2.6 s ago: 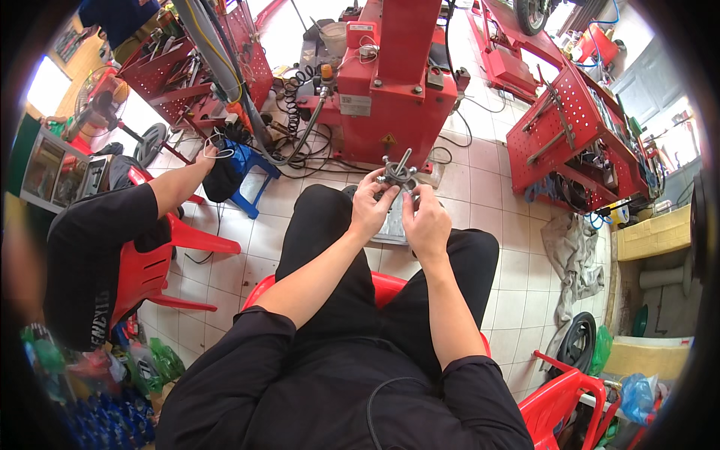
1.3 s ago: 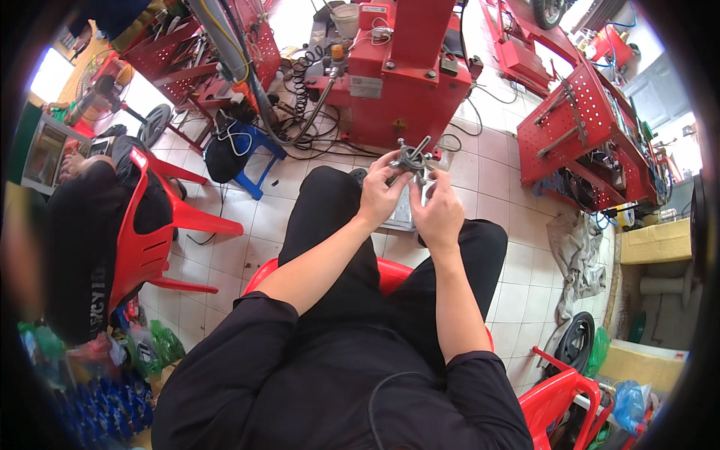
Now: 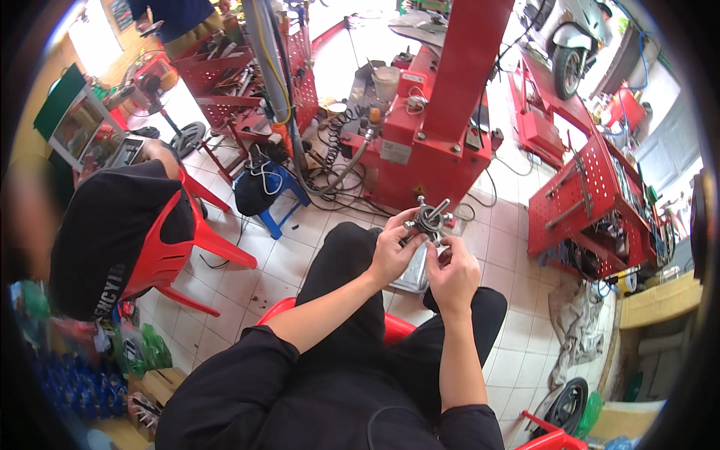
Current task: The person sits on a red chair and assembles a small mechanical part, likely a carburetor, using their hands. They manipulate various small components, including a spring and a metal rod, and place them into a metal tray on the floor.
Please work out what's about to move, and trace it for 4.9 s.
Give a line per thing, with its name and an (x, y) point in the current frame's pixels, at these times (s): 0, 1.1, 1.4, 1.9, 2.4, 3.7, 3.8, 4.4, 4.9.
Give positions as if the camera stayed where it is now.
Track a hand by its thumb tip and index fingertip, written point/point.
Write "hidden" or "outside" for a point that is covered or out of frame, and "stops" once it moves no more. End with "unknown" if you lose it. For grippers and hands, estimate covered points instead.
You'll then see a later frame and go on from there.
metal ring puller tool with bolts and central rod: (426, 223) (401, 269) (397, 286) (411, 272) (401, 261) (407, 275) stops
left hand: (424, 239)/(425, 227) (405, 296)/(403, 278) (396, 317)/(395, 301) (412, 298)/(411, 284) (404, 289)/(400, 274) (405, 297)/(401, 286) (408, 299)/(400, 288) (404, 293)/(403, 282) (410, 299)/(405, 286)
right hand: (434, 244)/(442, 246) (413, 322)/(430, 316) (400, 344)/(428, 341) (416, 326)/(435, 322) (409, 314)/(428, 308) (410, 318)/(427, 317) (410, 316)/(427, 313) stops

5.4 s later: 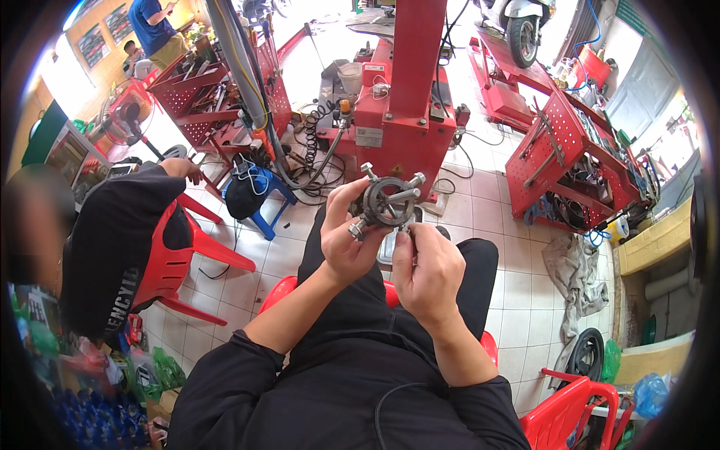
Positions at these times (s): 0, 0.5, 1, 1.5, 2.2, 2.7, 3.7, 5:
metal ring puller tool with bolts and central rod: (387, 202) (389, 202) (401, 166) (406, 166) (402, 179) (408, 184) (404, 194) (405, 198)
left hand: (393, 230)/(385, 217) (394, 228)/(385, 216) (401, 181)/(404, 174) (405, 174)/(407, 172) (401, 185)/(400, 186) (407, 193)/(404, 190) (403, 200)/(401, 200) (404, 197)/(401, 196)
right hand: (399, 237)/(409, 240) (407, 226)/(402, 250) (423, 193)/(430, 182) (409, 189)/(412, 182) (405, 201)/(407, 191) (412, 193)/(416, 190) (412, 196)/(416, 196) (409, 196)/(421, 193)

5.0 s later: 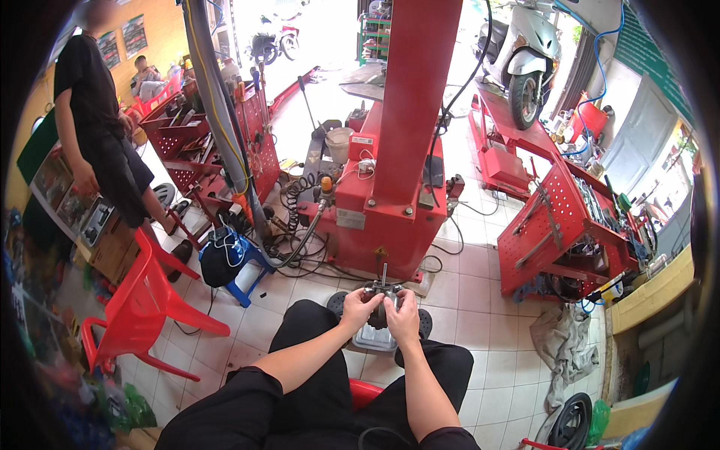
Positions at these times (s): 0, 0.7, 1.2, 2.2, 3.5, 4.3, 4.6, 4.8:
metal ring puller tool with bolts and central rod: (381, 297) (387, 295) (415, 287) stops
right hand: (386, 298)/(400, 292) (371, 313)/(377, 307) (394, 299)/(397, 297) (397, 297)/(399, 295) (393, 300)/(397, 296) stops

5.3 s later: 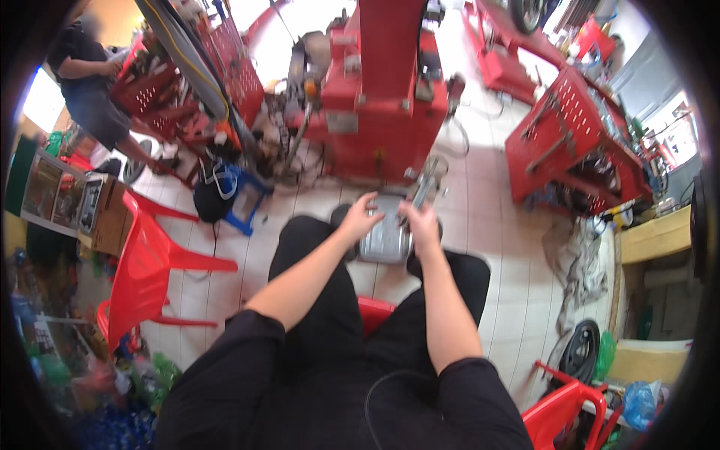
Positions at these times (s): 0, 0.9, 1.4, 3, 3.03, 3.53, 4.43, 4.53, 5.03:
metal ring puller tool with bolts and central rod: (425, 187) (419, 225) (417, 200) (381, 267) (380, 273) (382, 297) (391, 295) stops
small metal nut: hidden hidden hidden (352, 198) (351, 201) (367, 263) (384, 269) stops
left hand: (383, 213)/(375, 194) (374, 210)/(374, 212) (373, 212)/(374, 211) (339, 203)/(349, 186) (338, 210)/(348, 193) (360, 268)/(365, 253) (379, 271)/(386, 260) (380, 270)/(388, 260) (387, 274)/(387, 261)
right hand: (402, 204)/(405, 199) (411, 235)/(420, 235) (415, 204)/(427, 209) (366, 311)/(370, 285) (365, 317)/(368, 291) (375, 330)/(382, 304) (379, 325)/(386, 305) stops

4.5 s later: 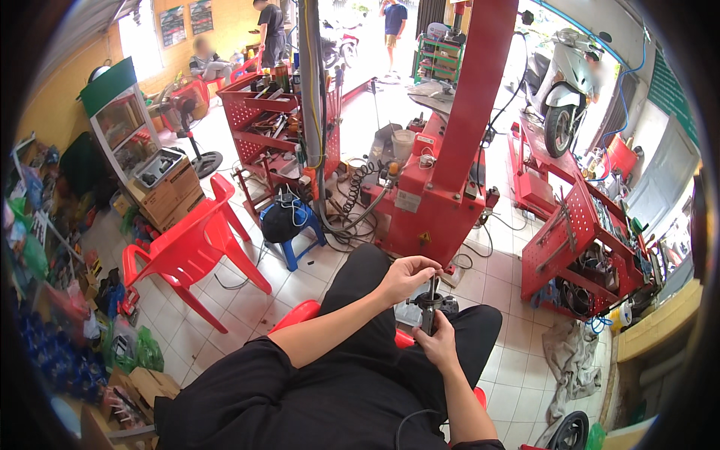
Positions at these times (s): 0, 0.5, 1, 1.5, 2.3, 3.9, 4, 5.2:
metal ring puller tool with bolts and central rod: (429, 307) (430, 307) (434, 307) (439, 304) (439, 303) (443, 306) (442, 305) (448, 306)
left hand: (435, 270)/(440, 268) (439, 273)/(438, 269) (447, 273)/(445, 269) (450, 271)/(452, 265) (446, 269)/(450, 265) (438, 258)/(443, 252) (435, 255)/(441, 257) (429, 252)/(432, 248)
right hand: (416, 329)/(423, 318) (418, 328)/(426, 317) (420, 327)/(428, 319) (425, 325)/(434, 315) stops

